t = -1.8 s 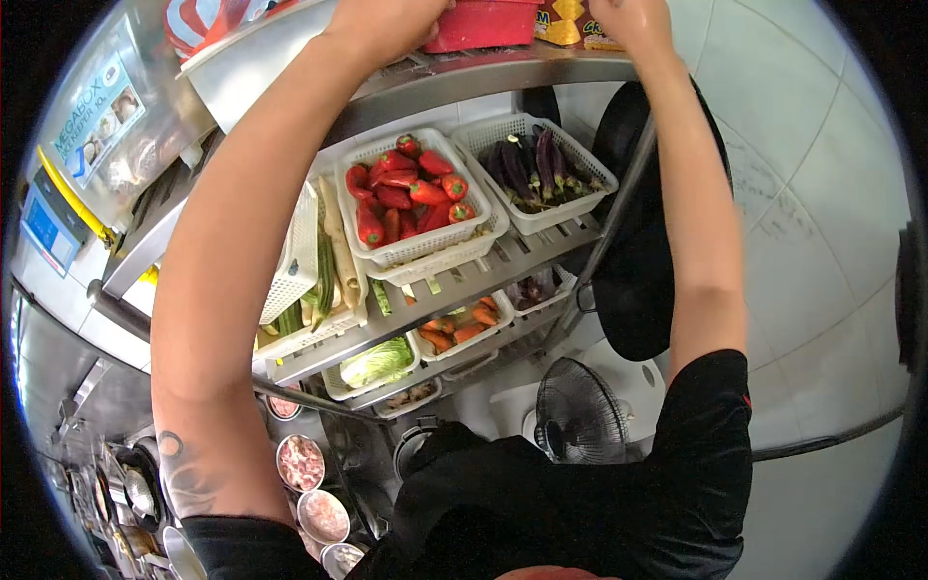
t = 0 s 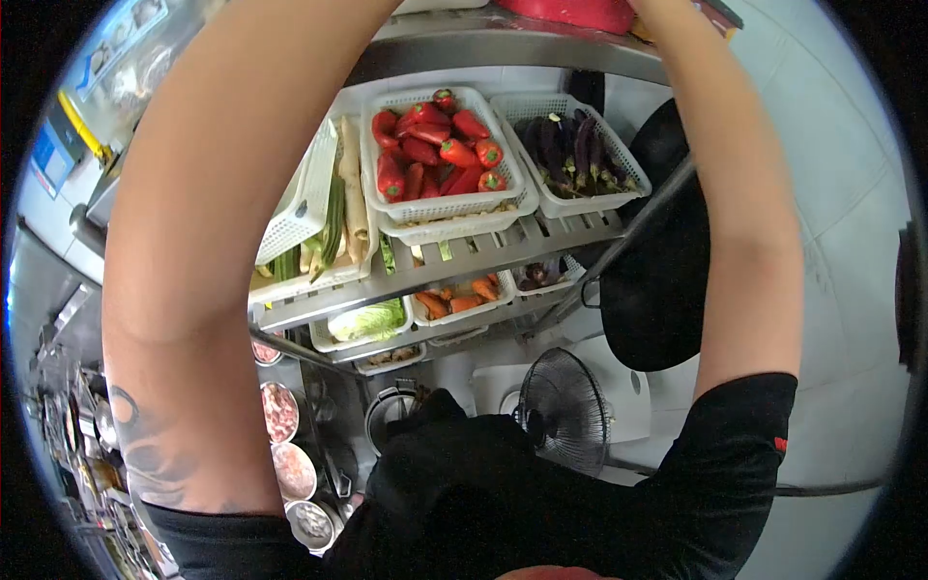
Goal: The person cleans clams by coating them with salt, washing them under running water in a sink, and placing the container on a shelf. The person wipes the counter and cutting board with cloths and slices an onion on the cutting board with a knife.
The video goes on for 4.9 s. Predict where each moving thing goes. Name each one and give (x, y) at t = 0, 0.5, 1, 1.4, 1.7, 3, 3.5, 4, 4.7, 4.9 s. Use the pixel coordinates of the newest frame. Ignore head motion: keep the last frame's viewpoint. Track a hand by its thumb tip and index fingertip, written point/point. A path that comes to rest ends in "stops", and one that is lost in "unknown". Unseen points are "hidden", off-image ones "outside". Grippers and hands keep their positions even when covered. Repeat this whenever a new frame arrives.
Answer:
handful of salt: hidden hidden hidden (525, 333) (469, 366) (348, 453) outside outside outside hidden

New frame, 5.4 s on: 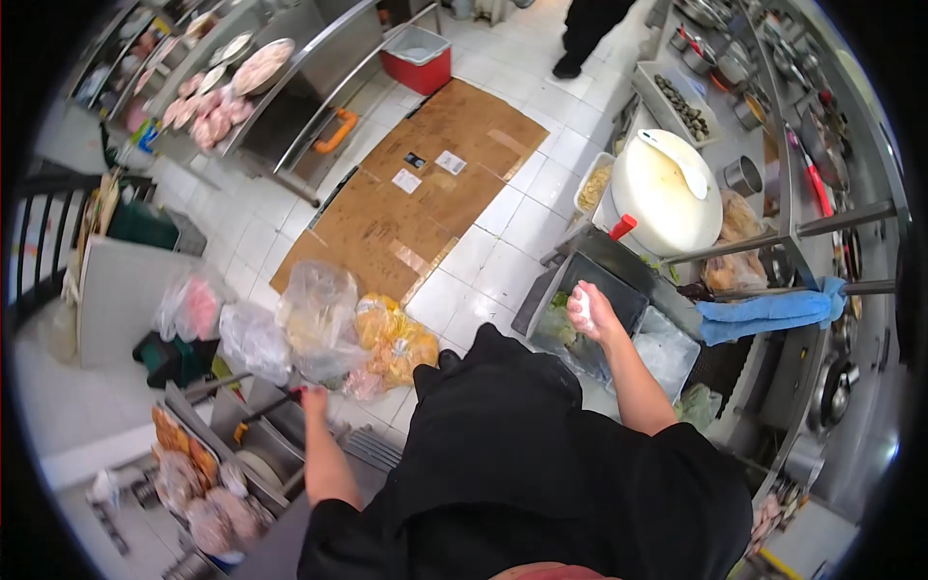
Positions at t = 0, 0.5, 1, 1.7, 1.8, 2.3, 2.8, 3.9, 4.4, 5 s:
clear plastic tub of clams: (677, 104) (677, 104) (677, 104) (673, 106) (673, 108) (674, 105) (664, 103) outside outside (314, 27)
handful of salt: (581, 306) (548, 185) (630, 110) (673, 84) (675, 87) (668, 86) hidden hidden hidden hidden
left hand: (320, 389)/(318, 391) (346, 297)/(348, 298) (512, 83)/(508, 86) (663, 68)/(654, 85) (662, 68)/(651, 85) (661, 69)/(650, 81) (640, 73)/(640, 81) outside (294, 15)/(291, 21) (293, 33)/(293, 37)
right hand: (582, 282)/(581, 297) (550, 166)/(548, 177) (643, 108)/(636, 110) (676, 80)/(674, 87) (681, 84)/(680, 90) (689, 102)/(690, 104) (699, 111)/(697, 115) outside outside (286, 3)/outside

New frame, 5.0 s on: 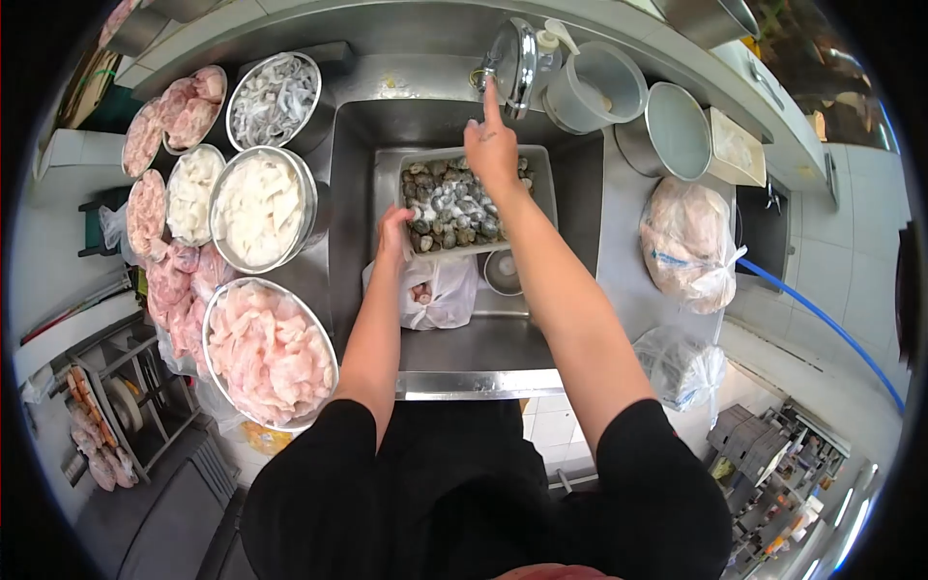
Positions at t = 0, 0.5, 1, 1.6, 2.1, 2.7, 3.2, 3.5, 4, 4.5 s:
clear plastic tub of clams: (467, 202) (452, 184) stops
left hand: (408, 213)/(413, 198) (400, 183)/(403, 184) (437, 216)/(429, 209) (484, 177)/(489, 182) (430, 191)/(412, 175) (458, 167)/(448, 155) (446, 162)/(441, 158) (435, 169)/(423, 157) (463, 165)/(461, 159) (435, 166)/(420, 170)
right hand: (478, 126)/(493, 87) (472, 146)/(457, 150) (482, 160)/(479, 159) (460, 182)/(460, 172) (483, 181)/(501, 173) (468, 167)/(471, 163) (482, 162)/(474, 164) (499, 177)/(500, 173) (484, 170)/(468, 171) (477, 160)/(472, 165)

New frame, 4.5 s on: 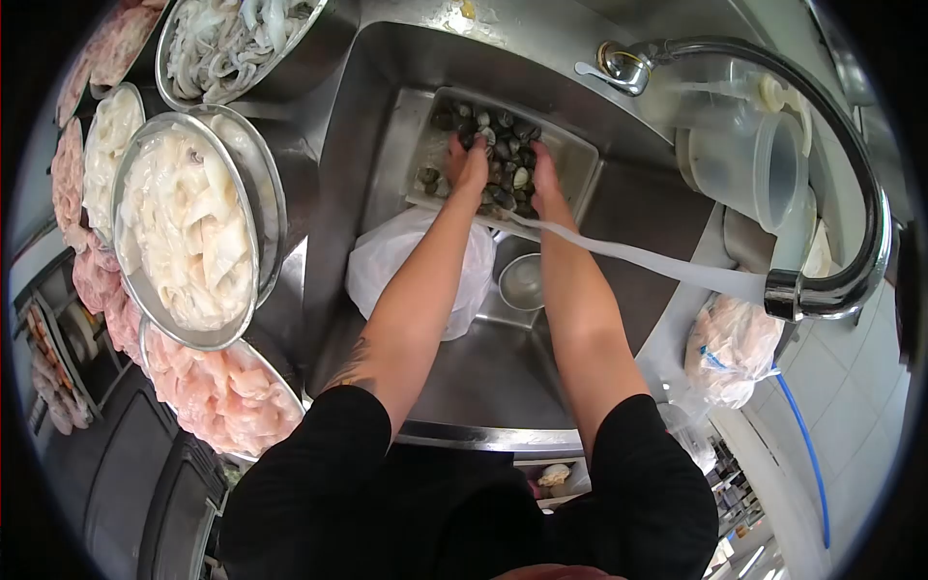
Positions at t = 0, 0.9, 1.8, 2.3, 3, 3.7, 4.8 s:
left hand: (479, 134)/(455, 130) (518, 159)/(517, 146) (495, 126)/(483, 115) (467, 144)/(449, 124) (484, 184)/(503, 154) (501, 169)/(513, 139) (513, 187)/(535, 186)
right hand: (535, 142)/(523, 142) (549, 160)/(544, 162) (551, 174)/(539, 171) (559, 155)/(572, 147) (510, 203)/(520, 164) (497, 193)/(536, 161) (532, 194)/(532, 191)

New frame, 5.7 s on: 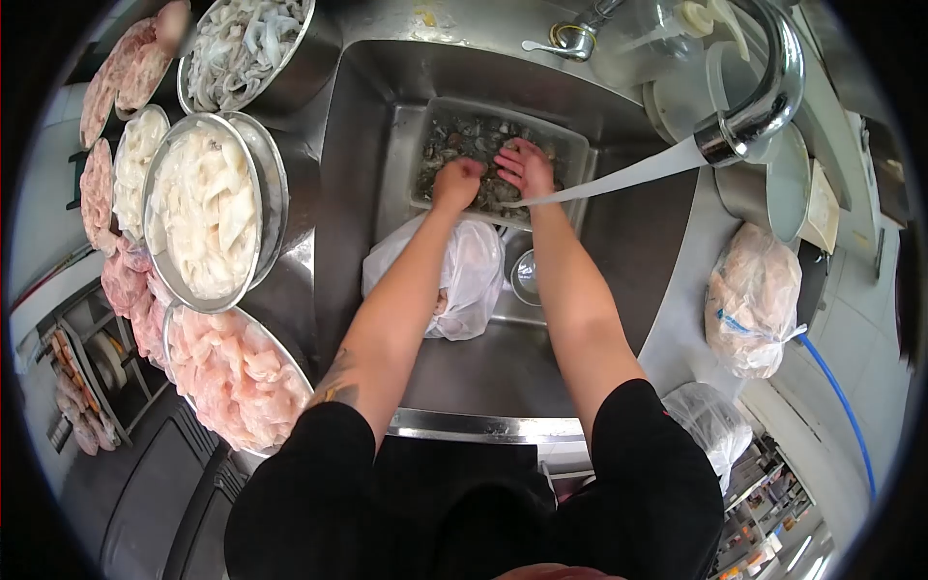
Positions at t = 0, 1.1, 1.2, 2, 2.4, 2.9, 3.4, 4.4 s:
clear plastic tub of clams: (500, 164) (511, 179) (516, 194) (571, 523) (581, 519) (552, 460) (531, 425) (533, 457)
left hand: (480, 181)/(479, 181) (411, 145)/(405, 140) (404, 155)/(398, 151) (552, 529)/(558, 528) (615, 507)/(606, 496) (575, 443)/(576, 437) (552, 413)/(552, 408) (535, 458)/(539, 445)
right hand: (515, 143)/(510, 141) (590, 222)/(598, 224) (599, 246)/(608, 248) (587, 525)/(591, 527) (566, 535)/(569, 536) (534, 483)/(535, 485) (517, 445)/(520, 445) (518, 457)/(513, 454)

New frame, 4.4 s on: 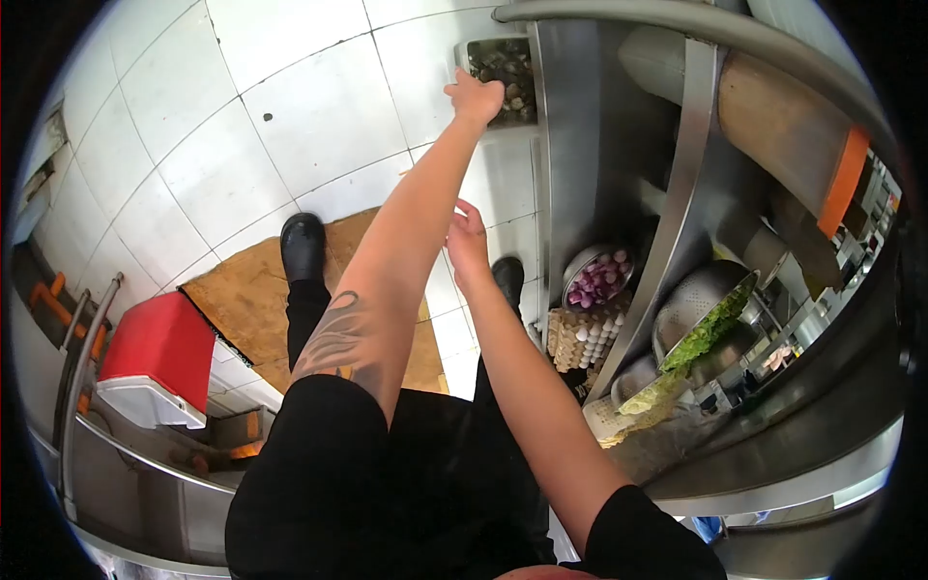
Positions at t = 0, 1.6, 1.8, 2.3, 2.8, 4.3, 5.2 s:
clear plastic tub of clams: (502, 81) (519, 89) (519, 89) (519, 89) (519, 89) hidden hidden
blue cloth: (797, 473) (797, 473) (797, 473) (797, 473) (800, 485) hidden (843, 477)
white cloth: (776, 460) (776, 460) (776, 460) (776, 460) (790, 451) (834, 360) (644, 499)
left hand: (494, 88)/(455, 73) (187, 534)/(155, 504) (245, 518)/(217, 486) outside/(694, 558) (798, 476)/(808, 473) unknown
right hand: (444, 212)/(455, 201) (485, 544)/(493, 526) (512, 514)/(525, 495) (535, 530)/(543, 517) (782, 473)/(801, 458) (840, 377)/(849, 366) (655, 509)/(667, 508)

